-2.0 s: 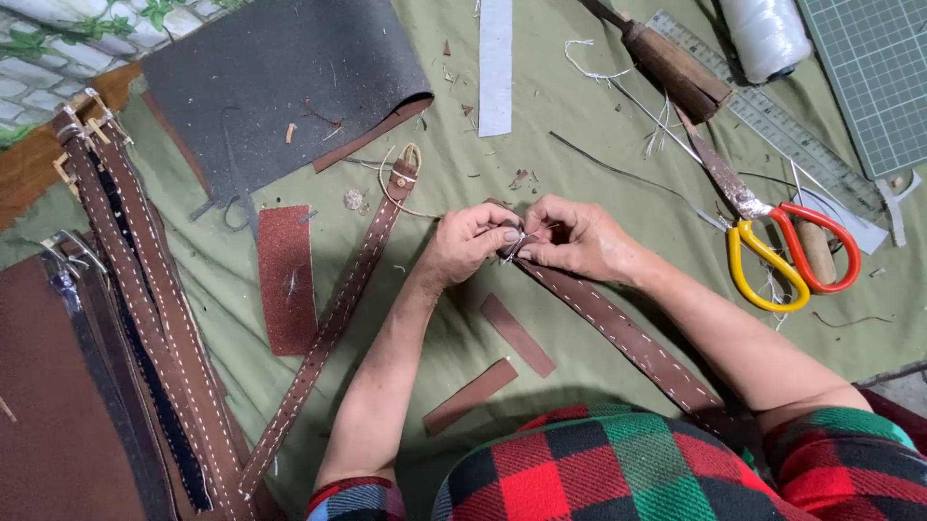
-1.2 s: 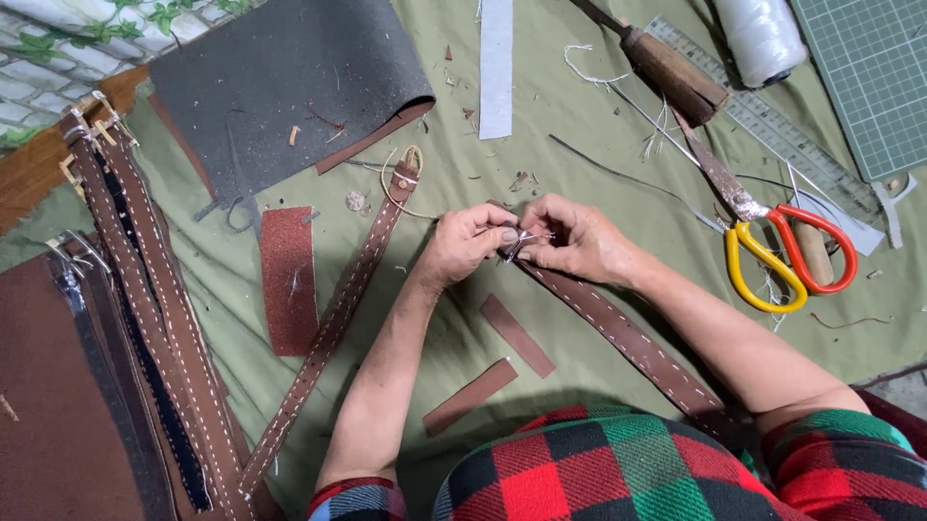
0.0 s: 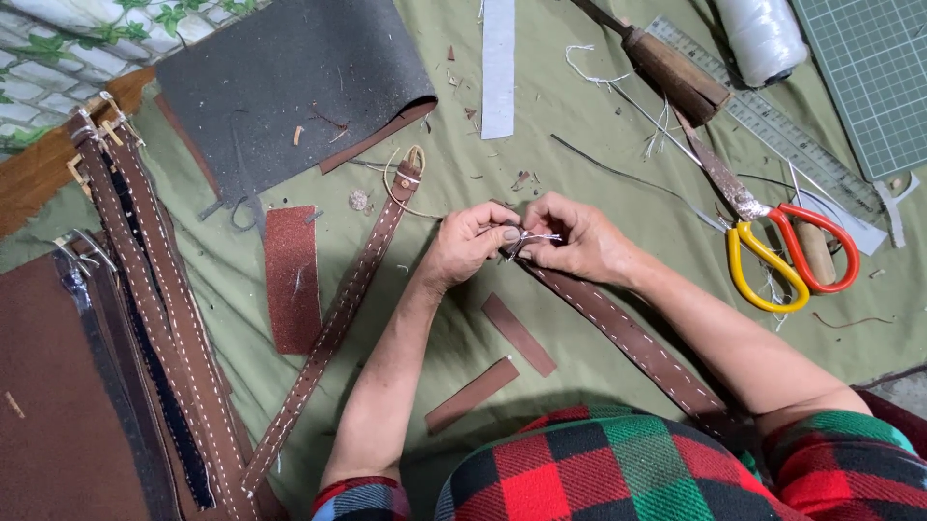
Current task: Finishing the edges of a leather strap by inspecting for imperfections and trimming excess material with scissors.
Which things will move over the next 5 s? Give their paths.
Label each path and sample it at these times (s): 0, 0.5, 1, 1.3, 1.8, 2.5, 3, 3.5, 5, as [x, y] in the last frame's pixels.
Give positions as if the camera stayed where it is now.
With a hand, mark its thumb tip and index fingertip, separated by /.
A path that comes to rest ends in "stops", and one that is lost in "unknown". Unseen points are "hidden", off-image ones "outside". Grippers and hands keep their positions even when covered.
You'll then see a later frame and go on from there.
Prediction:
left hand: [516, 233]/[520, 221] [517, 232]/[519, 220] [517, 233]/[520, 222] [517, 230]/[520, 219] [527, 260]/[493, 242] [511, 255]/[508, 249] [511, 253]/[511, 249] [511, 252]/[507, 250] [514, 225]/[522, 229]
right hand: [524, 254]/[521, 228] [526, 253]/[522, 234] [525, 255]/[520, 238] [527, 254]/[522, 229] [529, 253]/[532, 212] [534, 245]/[529, 223] [543, 227]/[544, 224] [544, 223]/[545, 221] [539, 198]/[543, 208]

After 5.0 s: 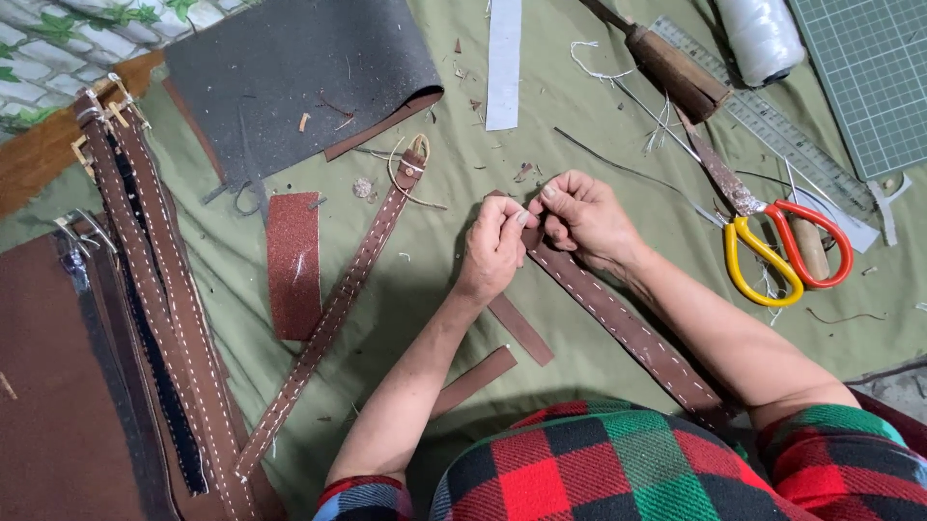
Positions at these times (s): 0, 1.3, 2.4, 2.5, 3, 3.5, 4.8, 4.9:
left hand: [518, 212]/[525, 217] [514, 215]/[518, 224] [492, 216]/[500, 207] [514, 224]/[517, 214] [528, 219]/[516, 212] [525, 214]/[520, 208] [526, 218]/[528, 209] [525, 219]/[529, 209]
right hand: [543, 186]/[546, 196] [526, 193]/[531, 203] [531, 207]/[525, 204] [532, 208]/[524, 202] [533, 211]/[527, 201] [547, 204]/[544, 180] [548, 223]/[526, 184] [545, 222]/[526, 184]

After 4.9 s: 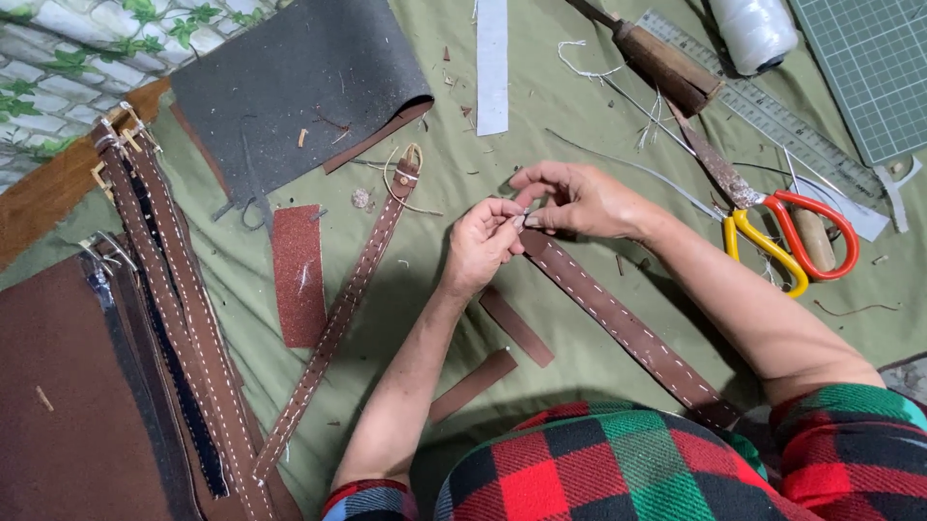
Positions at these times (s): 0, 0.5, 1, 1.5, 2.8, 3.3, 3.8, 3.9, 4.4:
right hand: [534, 224]/[514, 187] [528, 215]/[520, 186] [538, 193]/[530, 172] [534, 212]/[518, 200] [524, 223]/[502, 206] [524, 224]/[516, 207] [531, 218]/[522, 207] stops

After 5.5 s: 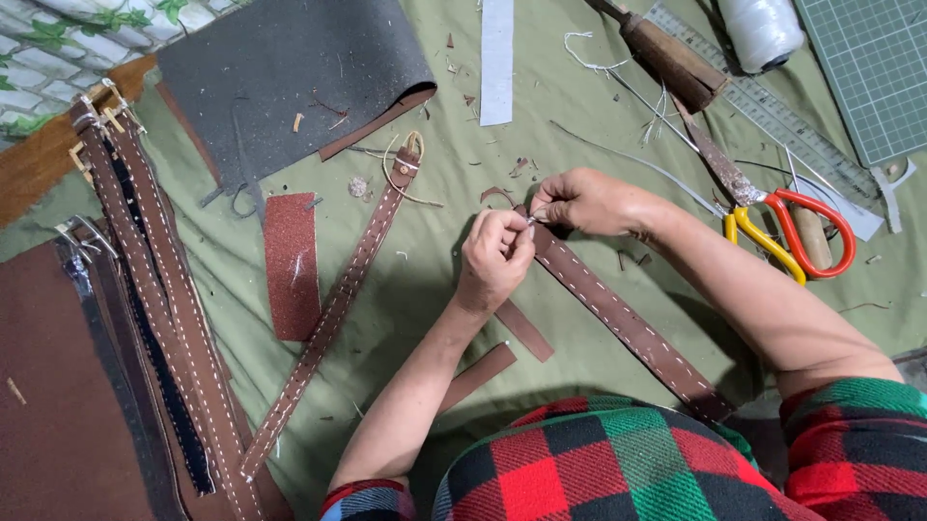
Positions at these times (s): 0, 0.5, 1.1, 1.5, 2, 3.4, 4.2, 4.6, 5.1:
left hand: [522, 229]/[522, 228] [523, 223]/[523, 218] [521, 227]/[526, 224] [520, 236]/[525, 230] [511, 240]/[511, 237] [512, 214]/[513, 242] [534, 229]/[547, 225] [523, 218]/[536, 213] [541, 236]/[550, 232]
right hand: [534, 215]/[539, 222] [536, 218]/[543, 222] [537, 222]/[545, 222] [534, 221]/[542, 223] [538, 206]/[537, 203] [541, 210]/[546, 211] stops

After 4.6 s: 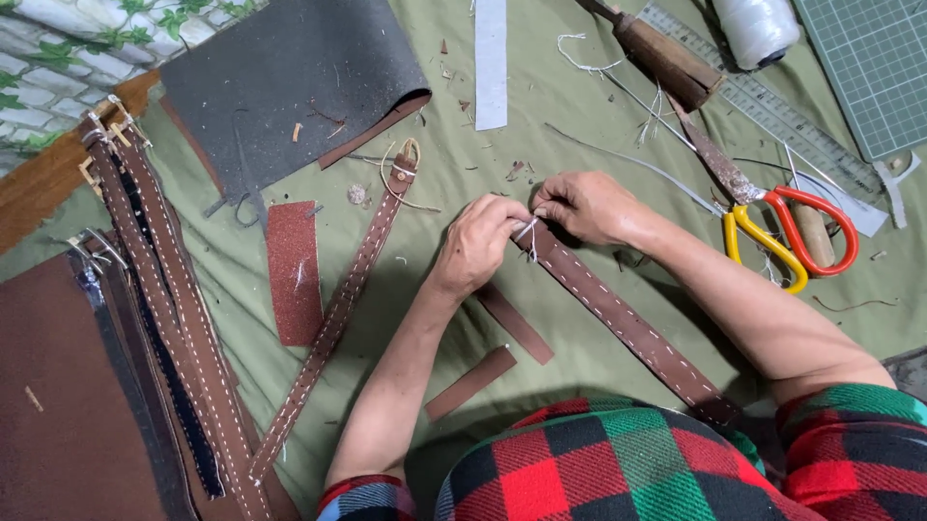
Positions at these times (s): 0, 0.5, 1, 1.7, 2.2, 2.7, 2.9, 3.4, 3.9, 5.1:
left hand: [518, 221]/[531, 215] [537, 238]/[546, 233] [526, 229]/[536, 219] [538, 246]/[542, 243] [532, 224]/[535, 221] [526, 224]/[528, 225] [524, 223]/[526, 224] [525, 222]/[526, 224] [524, 224]/[523, 226] [522, 226]/[526, 233]
right hand: [537, 212]/[542, 213] [538, 210]/[543, 211] [537, 210]/[543, 210] [538, 210]/[543, 209] [538, 211]/[544, 210] [545, 214]/[555, 213] [542, 210]/[552, 207] [548, 214]/[552, 208] [536, 203]/[534, 200] [515, 214]/[510, 211]

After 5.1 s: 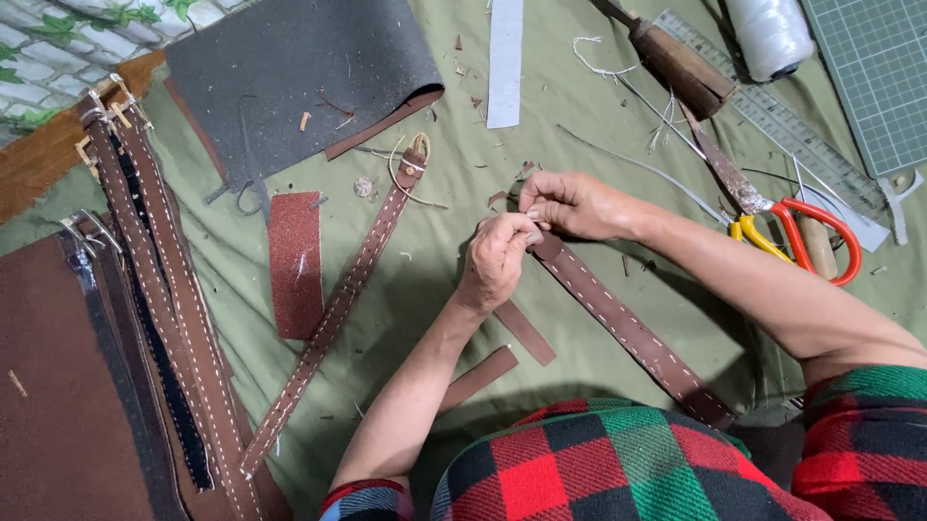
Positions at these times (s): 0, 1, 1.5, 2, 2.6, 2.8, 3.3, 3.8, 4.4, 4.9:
brown leather strap with white stitching: [610, 313] [624, 324] stops
left hand: [533, 227]/[537, 235] [515, 220]/[520, 212] [545, 229]/[525, 215] [533, 221]/[528, 209] [529, 222]/[536, 216] [529, 223]/[534, 217] [540, 223]/[535, 222] [545, 223]/[536, 217] [548, 231]/[551, 223] [539, 230]/[550, 223]
right hand: [525, 215]/[520, 212] [533, 227]/[527, 221] [540, 213]/[531, 211] [555, 199]/[544, 201] [561, 226]/[552, 208] [559, 225]/[554, 217] [564, 222]/[566, 225] [560, 223]/[564, 229] [552, 221]/[555, 224] [569, 216]/[559, 202]

